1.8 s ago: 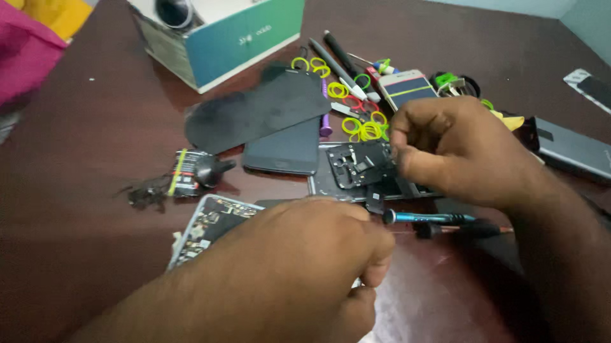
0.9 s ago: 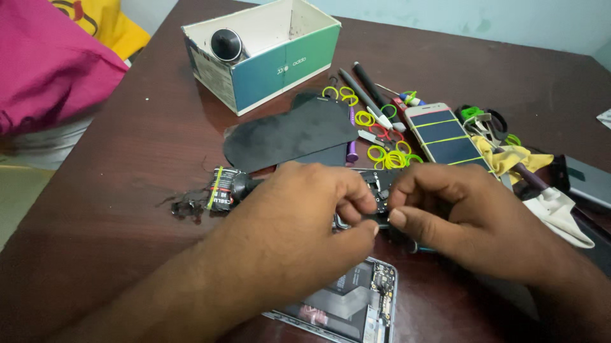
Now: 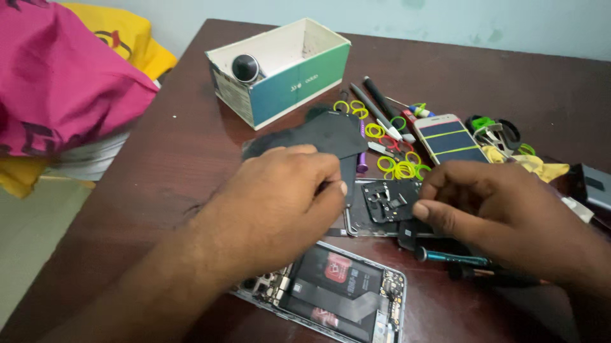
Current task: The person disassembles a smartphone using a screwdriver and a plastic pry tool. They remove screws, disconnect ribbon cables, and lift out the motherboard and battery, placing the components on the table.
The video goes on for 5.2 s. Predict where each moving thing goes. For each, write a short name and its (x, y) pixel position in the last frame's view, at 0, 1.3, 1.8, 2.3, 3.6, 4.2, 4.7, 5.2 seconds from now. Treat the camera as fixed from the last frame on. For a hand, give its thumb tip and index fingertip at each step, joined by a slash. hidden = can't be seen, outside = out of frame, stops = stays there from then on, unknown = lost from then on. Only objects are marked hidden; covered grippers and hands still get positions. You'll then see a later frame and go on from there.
thin flat metal pry blade: hidden (450, 226) (450, 226) (446, 227) (467, 216) (472, 228) (467, 230) (453, 226)
left hand: (340, 191)/(325, 200) (384, 257)/(377, 251) (378, 336)/(406, 285) outside/(395, 318) (406, 314)/(389, 302) (395, 303)/(384, 294) (386, 312)/(384, 301) (387, 312)/(389, 307)
right hand: (418, 214)/(427, 212) (483, 263)/(482, 255) (460, 278)/(451, 258) (451, 246)/(451, 217) (468, 210)/(468, 210) (467, 246)/(476, 237) (463, 258)/(464, 240) (450, 249)/(443, 231)

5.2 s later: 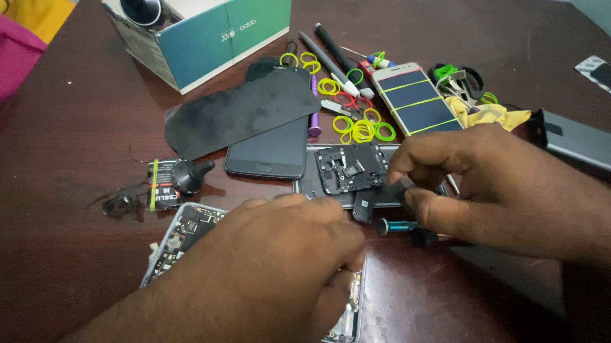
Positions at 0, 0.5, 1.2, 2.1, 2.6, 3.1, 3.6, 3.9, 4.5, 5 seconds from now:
opened smartphone with exposed battery: (256, 270) (256, 270) (256, 270) (256, 270) (256, 270) (254, 274) (237, 293) (233, 297) (237, 293) (247, 287)
thin flat metal pry blade: (406, 184) (401, 186) (378, 215) (388, 240) (365, 239) (359, 244) (367, 235) (358, 236) (363, 228) (364, 226)
left hand: (337, 285)/(339, 279) (345, 279)/(329, 278) (295, 335)/(314, 240) outside/(337, 256) (322, 315)/(334, 276) outside/(322, 268) (285, 340)/(314, 249) outside/(290, 263) outside/(309, 252) (301, 341)/(316, 245)
right hand: (405, 209)/(398, 191) (401, 206)/(395, 191) (403, 229)/(366, 200) (395, 256)/(376, 230) (382, 249)/(366, 243) (381, 255)/(369, 243) (382, 245)/(381, 230) (378, 246)/(368, 236) (382, 243)/(373, 225) (381, 237)/(371, 227)

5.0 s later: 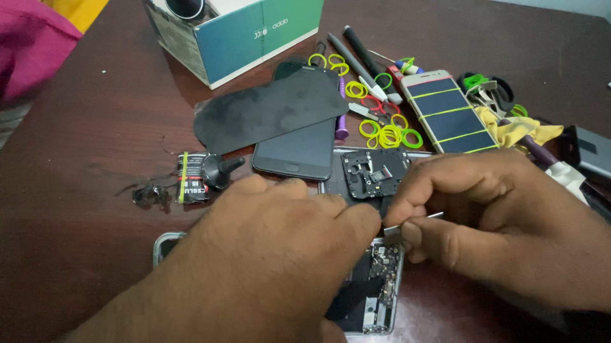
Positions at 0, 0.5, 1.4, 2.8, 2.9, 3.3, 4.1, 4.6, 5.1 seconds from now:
opened smartphone with exposed battery: (279, 283) (278, 277) (283, 275) (285, 270) stops
thin flat metal pry blade: (402, 230) (404, 225) (425, 210) (422, 218) (417, 224) hidden hidden hidden hidden
small black circuit board: (386, 262) (386, 262) (386, 262) (390, 259) (390, 261) (387, 263) (399, 192) (391, 193) (373, 145)
left hand: (327, 341)/(346, 245) (327, 333)/(357, 207) (328, 329)/(367, 213) (337, 338)/(388, 221) (332, 337)/(390, 214) (333, 341)/(390, 225) (302, 331)/(313, 225) (365, 273)/(356, 183) (364, 166)/(353, 169)
right hand: (414, 242)/(402, 231) (410, 226)/(398, 223) (416, 232)/(404, 224) (427, 213)/(409, 205) (432, 222)/(410, 219) (419, 262)/(412, 255) (422, 180)/(433, 196) (415, 178)/(417, 191) (407, 211)/(403, 207)

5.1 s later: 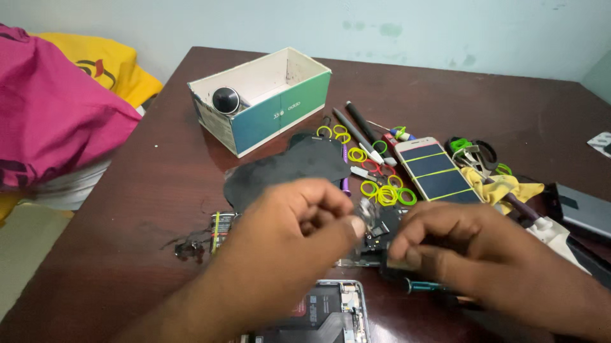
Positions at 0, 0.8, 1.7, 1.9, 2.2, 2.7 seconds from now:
small black circuit board: (367, 217) (377, 230) (385, 239) (385, 239) (389, 227) (384, 229)
left hand: (361, 233)/(354, 234) (383, 247)/(371, 241) (374, 262)/(380, 231) (375, 260)/(379, 231) (379, 234)/(374, 251) (376, 253)/(386, 220)
right hand: (405, 267)/(401, 263) (399, 271)/(404, 256) (416, 243)/(414, 238) (416, 245)/(410, 239) (424, 233)/(426, 245) (417, 236)/(420, 248)

